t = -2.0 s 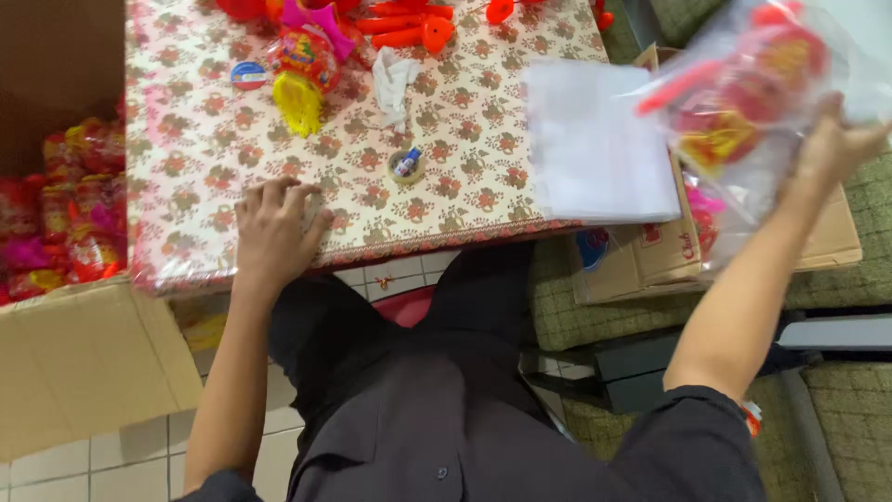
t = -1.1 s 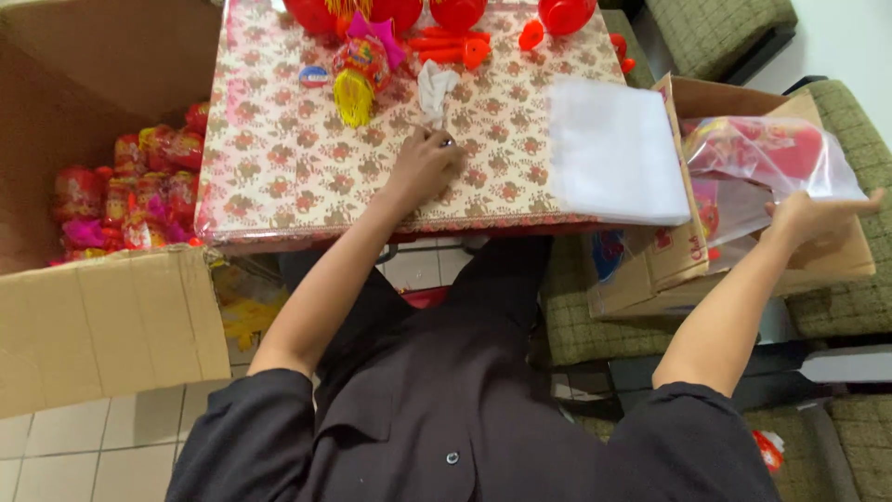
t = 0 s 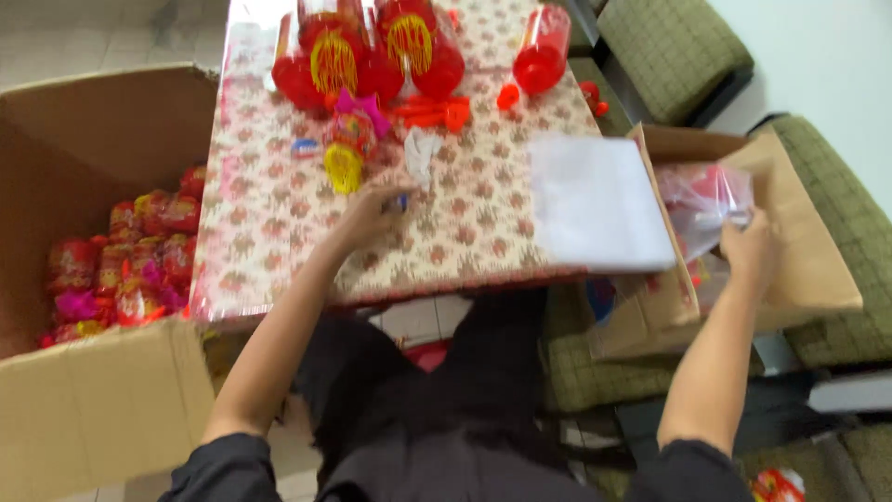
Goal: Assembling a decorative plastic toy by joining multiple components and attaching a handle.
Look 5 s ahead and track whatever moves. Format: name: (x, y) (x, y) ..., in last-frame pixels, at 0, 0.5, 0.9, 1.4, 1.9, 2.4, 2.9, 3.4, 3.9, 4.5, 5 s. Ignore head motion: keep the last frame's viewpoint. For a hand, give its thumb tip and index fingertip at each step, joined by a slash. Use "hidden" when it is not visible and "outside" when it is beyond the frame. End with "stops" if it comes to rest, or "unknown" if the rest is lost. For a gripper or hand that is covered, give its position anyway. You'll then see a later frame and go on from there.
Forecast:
red lantern in clear plastic bag: (704, 198) (675, 183) stops
small red lantern with pink roof: (353, 132) (353, 132) (353, 132) (353, 132) (353, 132) (350, 132) (365, 135) (380, 117) (391, 112) (383, 128) (379, 131)
blue and white battery: (400, 202) (411, 181) (399, 204) (399, 200) stops
left hand: (399, 213)/(420, 191) (420, 200)/(422, 185) (403, 216)/(403, 204) (397, 212)/(402, 198) (387, 170)/(387, 167) (366, 150)/(341, 111) (379, 150)/(364, 102) (359, 131)/(354, 105) (372, 134)/(363, 110) (363, 157)/(361, 120) (395, 166)/(365, 105)
right hand: (729, 220)/(749, 207) (589, 208)/(605, 187) (500, 183)/(507, 168) (438, 134)/(434, 114) (438, 137)/(431, 120) (445, 138)/(436, 121) (412, 148)/(397, 105) (395, 139)/(422, 101) (405, 124)/(431, 87) (399, 139)/(423, 112) (396, 143)/(413, 113)

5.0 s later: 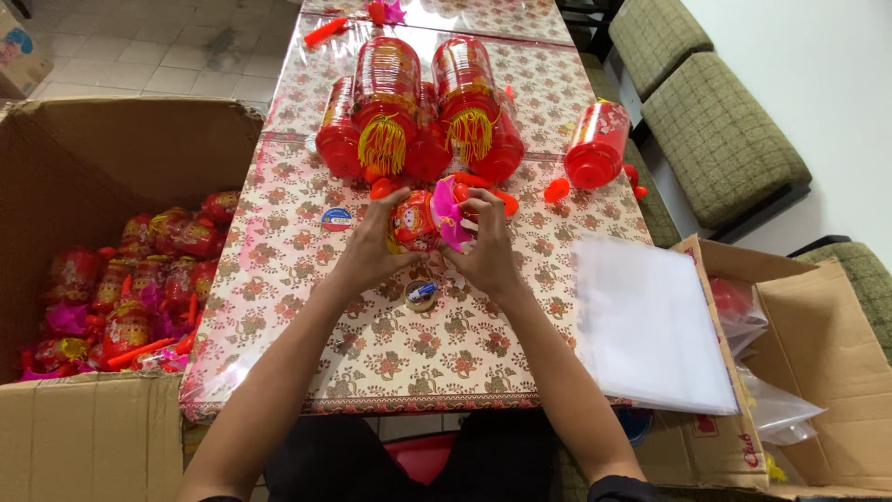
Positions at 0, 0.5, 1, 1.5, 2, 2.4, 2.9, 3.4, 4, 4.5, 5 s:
small red lantern with pink roof: (420, 220) (404, 205) (406, 210) (456, 216) (537, 238) (518, 256) (595, 287) (619, 303) (621, 308) (630, 333) (621, 322)
white wiping cloth: hidden (455, 249) (453, 228) (461, 245) (529, 271) (547, 280) (613, 310) (625, 335) (615, 344) (633, 352) (635, 333)
left hand: (430, 257)/(409, 189) (379, 210)/(400, 206) (375, 201)/(410, 206) (438, 213)/(445, 195) (522, 231)/(525, 219) (508, 260)/(486, 231) (599, 308)/(590, 252) (640, 321)/(618, 270) (612, 319)/(604, 278) (633, 362)/(624, 301) (612, 304)/(614, 297)
right hand: (436, 233)/(460, 205) (459, 229)/(469, 223) (428, 275)/(437, 246) (463, 272)/(456, 244) (538, 291)/(540, 295) (576, 290)/(588, 269) (638, 315)/(642, 296) (654, 326)/(664, 316) (661, 336)/(660, 326) (668, 350)/(671, 350) (669, 338)/(667, 330)

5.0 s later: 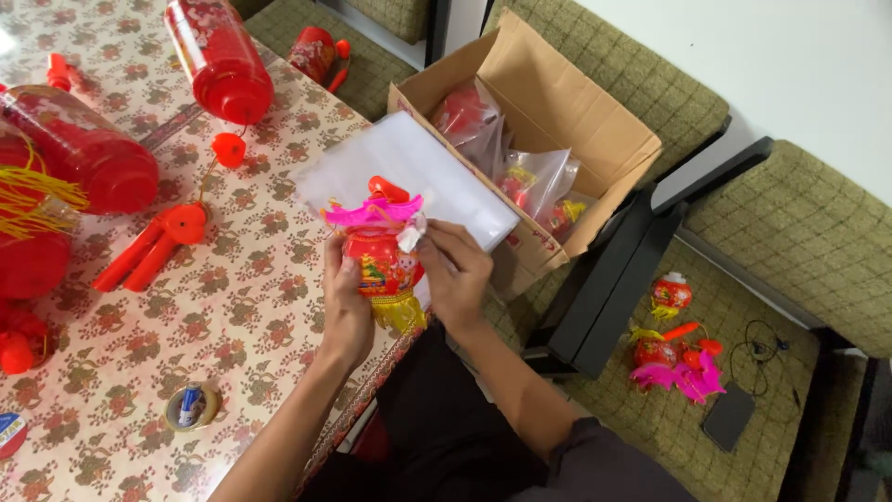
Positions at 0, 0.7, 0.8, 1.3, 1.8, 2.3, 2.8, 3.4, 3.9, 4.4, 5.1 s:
small red lantern with pink roof: (381, 257) (394, 248) (392, 240) (466, 215) (560, 229) (559, 222) (417, 234) (181, 371) (96, 381) (105, 378) (111, 437)
white wiping cloth: (411, 234) (525, 228) (534, 232) (562, 225) (633, 233) (642, 256) (495, 259) (140, 401) (24, 392) (86, 398) (136, 317)
left hand: (355, 254)/(362, 231) (365, 232)/(367, 217) (365, 235)/(366, 205) (464, 233)/(433, 196) (499, 219)/(535, 202) (476, 211)/(532, 188) (348, 239)/(397, 192) (189, 390)/(129, 296) (152, 349)/(103, 310) (203, 356)/(125, 330) (181, 399)/(123, 330)
right hand: (421, 241)/(418, 231) (427, 273)/(428, 252) (435, 264)/(435, 243) (485, 251)/(485, 250) (586, 239)/(584, 228) (569, 262)/(571, 266) (466, 235)/(478, 242) (266, 312)/(280, 292) (154, 292)/(170, 278) (186, 296)/(178, 294) (195, 244)/(196, 234)

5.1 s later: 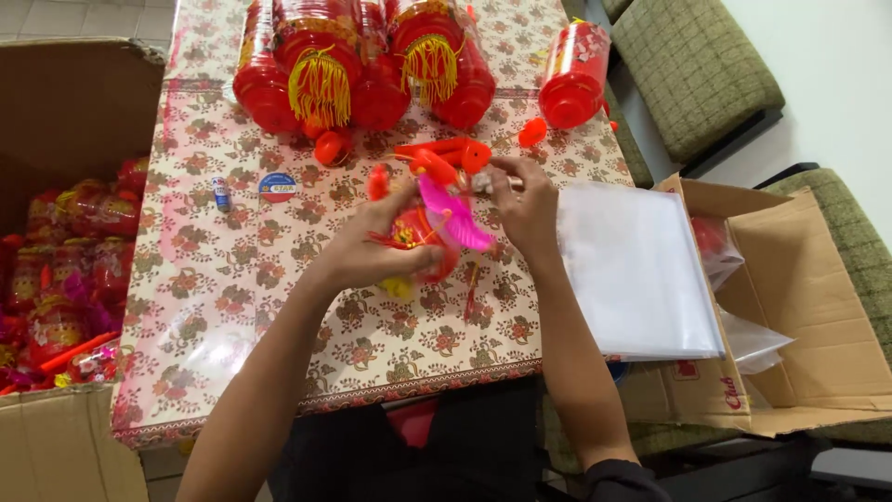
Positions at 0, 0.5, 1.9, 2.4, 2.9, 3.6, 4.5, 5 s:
small red lantern with pink roof: (421, 240) (389, 251) (311, 203) stops
white wiping cloth: (484, 183) (543, 203) stops
red tube handle: (435, 167) (447, 189) (441, 220) (431, 221) (427, 212) (428, 212) (421, 205) (419, 211)
left hand: (445, 256)/(438, 185) (382, 212)/(425, 208) (436, 242)/(446, 204) (428, 229)/(411, 217) (428, 220)/(423, 204) (421, 205)/(405, 213) (418, 196)/(396, 211) (427, 217)/(415, 208)
right hand: (492, 171)/(492, 165) (434, 219)/(424, 191) (448, 222)/(441, 200) (434, 233)/(434, 209) (437, 224)/(444, 204) (438, 215)/(439, 199) (438, 212)/(433, 196) (436, 220)/(435, 206)

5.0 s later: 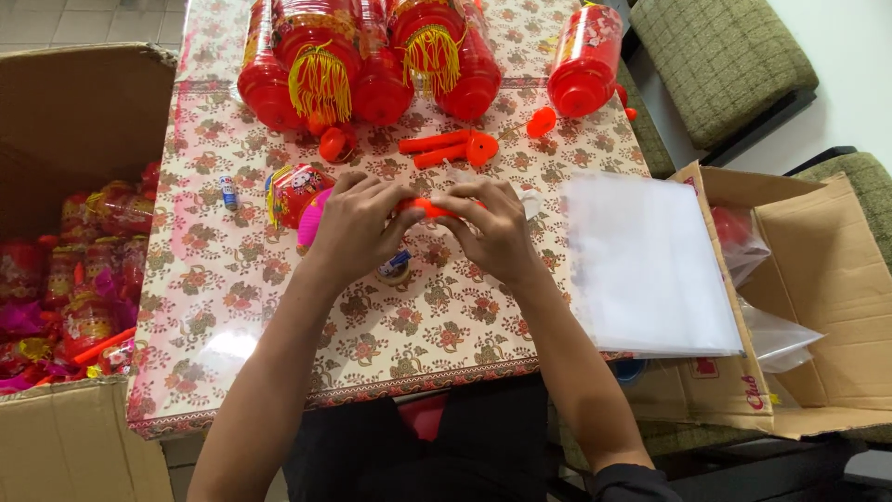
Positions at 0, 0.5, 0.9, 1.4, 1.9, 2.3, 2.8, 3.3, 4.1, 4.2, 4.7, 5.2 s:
blue and white battery: (396, 262) (396, 262) (396, 262) (396, 262) (396, 262) (396, 262) (396, 262) (473, 232) hidden hidden hidden hidden
blue and white battery: (229, 192) (229, 192) (229, 192) (229, 192) (229, 192) (229, 192) (229, 192) (229, 192) (229, 192) (229, 192) (237, 168) (252, 122)
red tube handle: (420, 206) (431, 215) (419, 215) (465, 196) (443, 216) (307, 131) (395, 198) (417, 212) (332, 223) (261, 268) (185, 320) (321, 267)
small red handle cap: hidden hidden hidden (421, 195) (418, 217) (415, 236) (403, 238) stops
left hand: (428, 212)/(416, 204) (427, 208)/(419, 212) (411, 196)/(395, 234) (426, 208)/(416, 188) (443, 229)/(451, 193) (318, 151)/(331, 126) (410, 216)/(410, 186) (431, 219)/(432, 200) (330, 232)/(344, 204) (239, 257)/(279, 230) (163, 297)/(209, 311) (322, 273)/(341, 254)
right hand: (437, 216)/(436, 201) (430, 227)/(428, 204) (438, 211)/(436, 212) (453, 205)/(458, 179) (438, 227)/(456, 195) (407, 246)/(408, 230) (396, 267)/(404, 237) (484, 241)/(486, 256) (368, 213)/(354, 194) (277, 167)/(272, 154) (221, 193)/(229, 204) (238, 139)/(268, 113)

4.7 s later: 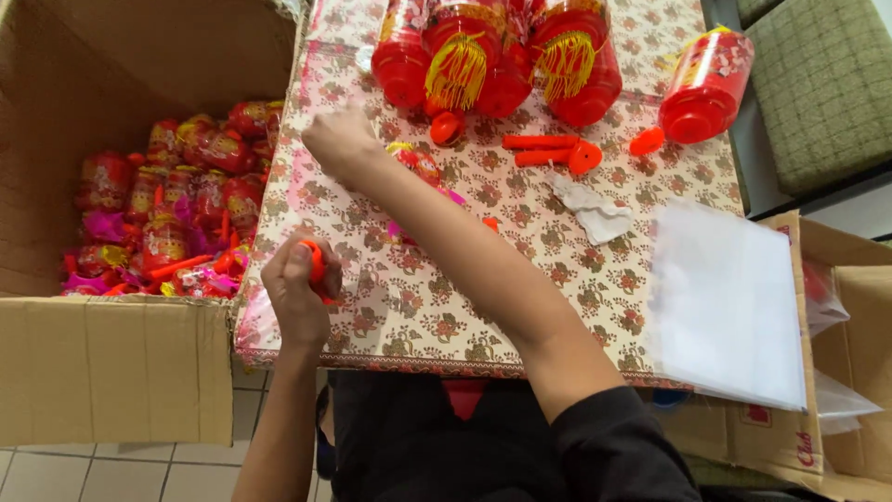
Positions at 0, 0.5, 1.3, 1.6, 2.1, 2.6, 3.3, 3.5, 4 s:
blue and white battery: (375, 136) (435, 103) (544, 208) (482, 166) (476, 159) (469, 152) hidden hidden hidden
red tube handle: (315, 265) (441, 242) (517, 216) (476, 183) (441, 183) (462, 190) (476, 208) (478, 214) (480, 216)
small red handle cap: (491, 224) (491, 224) (491, 224) (491, 224) (485, 212) (506, 175) (499, 207) (496, 216) (497, 218)
left hand: (304, 242)/(333, 261) (441, 248)/(462, 234) (544, 233)/(546, 205) (480, 175)/(499, 172) (443, 175)/(455, 192) (454, 162)/(490, 164) (478, 216)/(489, 203) (479, 215)/(485, 208) (474, 220)/(480, 216)
right hand: (330, 150)/(336, 162) (417, 116)/(453, 98) (539, 219)/(550, 209) (503, 229)/(519, 176) (475, 262)/(492, 242) (499, 188)/(510, 182) (501, 214)/(507, 204) (495, 220)/(501, 213) (503, 224)/(503, 222)

